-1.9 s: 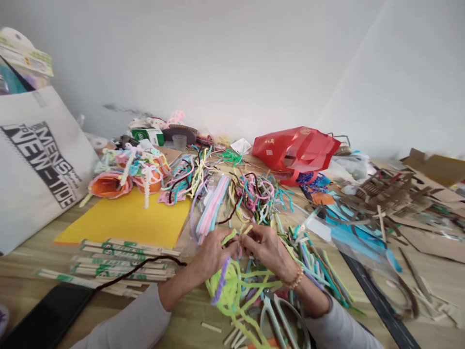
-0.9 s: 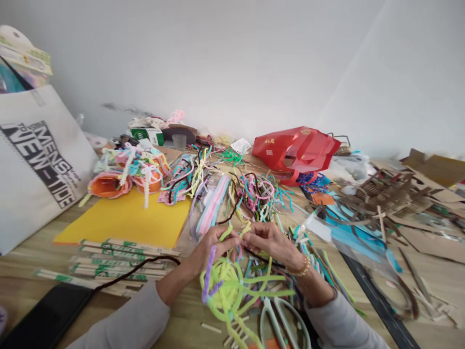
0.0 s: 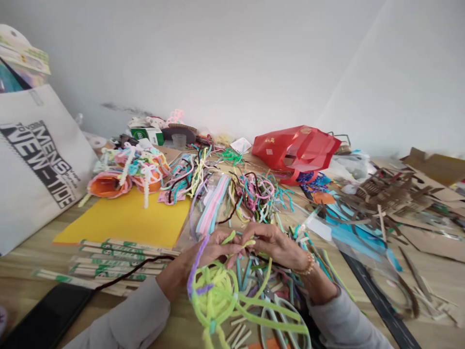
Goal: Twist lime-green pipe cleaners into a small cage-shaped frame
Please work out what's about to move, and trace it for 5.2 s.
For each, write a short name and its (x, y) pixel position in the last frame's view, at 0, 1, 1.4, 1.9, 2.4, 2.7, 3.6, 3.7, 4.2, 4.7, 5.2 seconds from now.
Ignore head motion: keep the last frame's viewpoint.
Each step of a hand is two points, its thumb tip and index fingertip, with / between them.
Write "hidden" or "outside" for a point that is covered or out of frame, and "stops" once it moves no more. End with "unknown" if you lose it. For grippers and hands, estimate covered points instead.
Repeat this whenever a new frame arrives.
lime-green pipe cleaner frame with a purple strand: (217, 293) (225, 286) (226, 287) (216, 291) (217, 295) (224, 292) (220, 302) (220, 302) (225, 290) (226, 292) (223, 297)
right hand: (248, 244)/(242, 250) (241, 235)/(248, 247) (242, 236)/(242, 242) (246, 240)/(243, 243) (245, 243)/(243, 243) (241, 238)/(248, 251) (247, 241)/(242, 247) (247, 243)/(242, 248) (242, 239)/(247, 250) (241, 236)/(244, 245) (247, 243)/(244, 248)

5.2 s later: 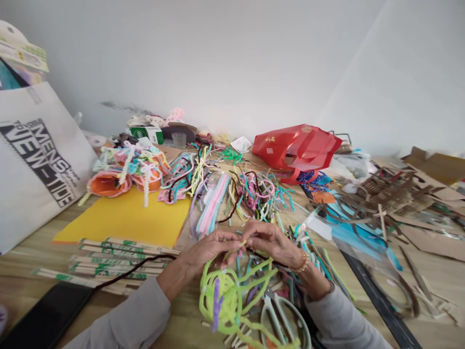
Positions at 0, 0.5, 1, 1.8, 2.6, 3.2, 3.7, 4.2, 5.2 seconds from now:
lime-green pipe cleaner frame with a purple strand: (223, 296) (224, 291) (224, 291) (223, 292) (224, 292) (227, 287) (231, 283) (232, 267) hidden
left hand: (243, 244)/(242, 255) (246, 243)/(243, 254) (246, 242)/(243, 255) (243, 242)/(243, 253) (244, 241)/(242, 254) (243, 257)/(243, 260) (242, 264)/(244, 262) (240, 250)/(239, 252) unknown
right hand: (248, 242)/(244, 247) (244, 233)/(249, 249) (244, 240)/(247, 247) (246, 243)/(243, 249) (244, 240)/(247, 252) (250, 239)/(254, 252) (253, 240)/(257, 250) (251, 242)/(251, 251) (276, 205)/(278, 198)

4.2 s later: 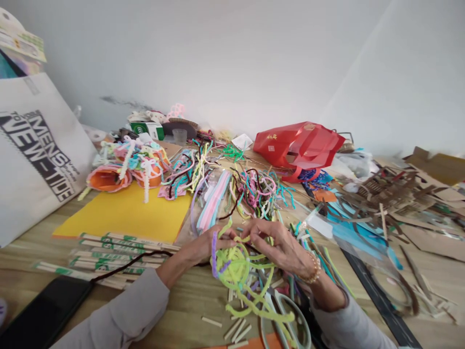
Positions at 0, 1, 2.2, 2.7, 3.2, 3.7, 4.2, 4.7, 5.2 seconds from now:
lime-green pipe cleaner frame with a purple strand: (233, 264) hidden (254, 247) (248, 265) (238, 264) (238, 264) (238, 258) (237, 259) (236, 262)
right hand: (252, 239)/(253, 248) (278, 202)/(280, 195) (258, 224)/(257, 229) (250, 242)/(245, 242) (246, 241)/(239, 236) (245, 240)/(246, 239) (243, 230)/(247, 240) (241, 232)/(247, 242) (242, 238)/(249, 245)

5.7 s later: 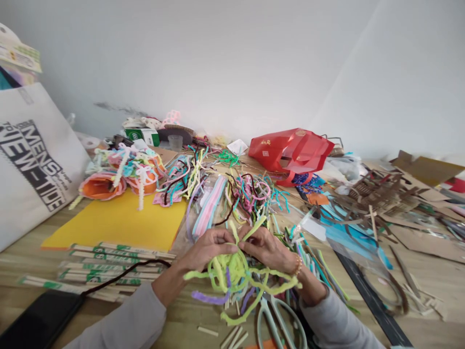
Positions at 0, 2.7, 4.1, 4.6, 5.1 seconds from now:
left hand: (239, 250)/(235, 250) (241, 249)/(241, 258) (241, 252)/(241, 256) (234, 246)/(234, 253) (238, 247)/(235, 255)

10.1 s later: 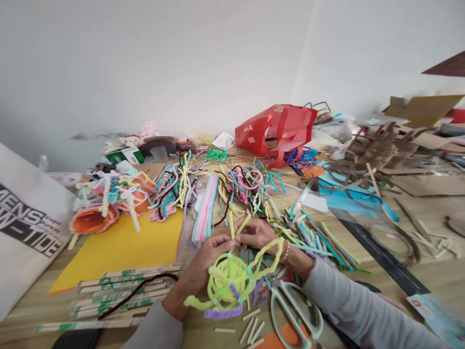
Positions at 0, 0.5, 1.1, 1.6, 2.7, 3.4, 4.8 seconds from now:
lime-green pipe cleaner frame with a purple strand: (229, 278) (236, 279) (231, 275) (226, 281) (230, 279) (229, 282) (223, 287)
right hand: (234, 240)/(234, 238) (230, 239)/(240, 246) (232, 237)/(235, 239) (235, 237)/(236, 241) (233, 238)/(236, 242) (232, 239)/(239, 248) (239, 242)/(236, 247)

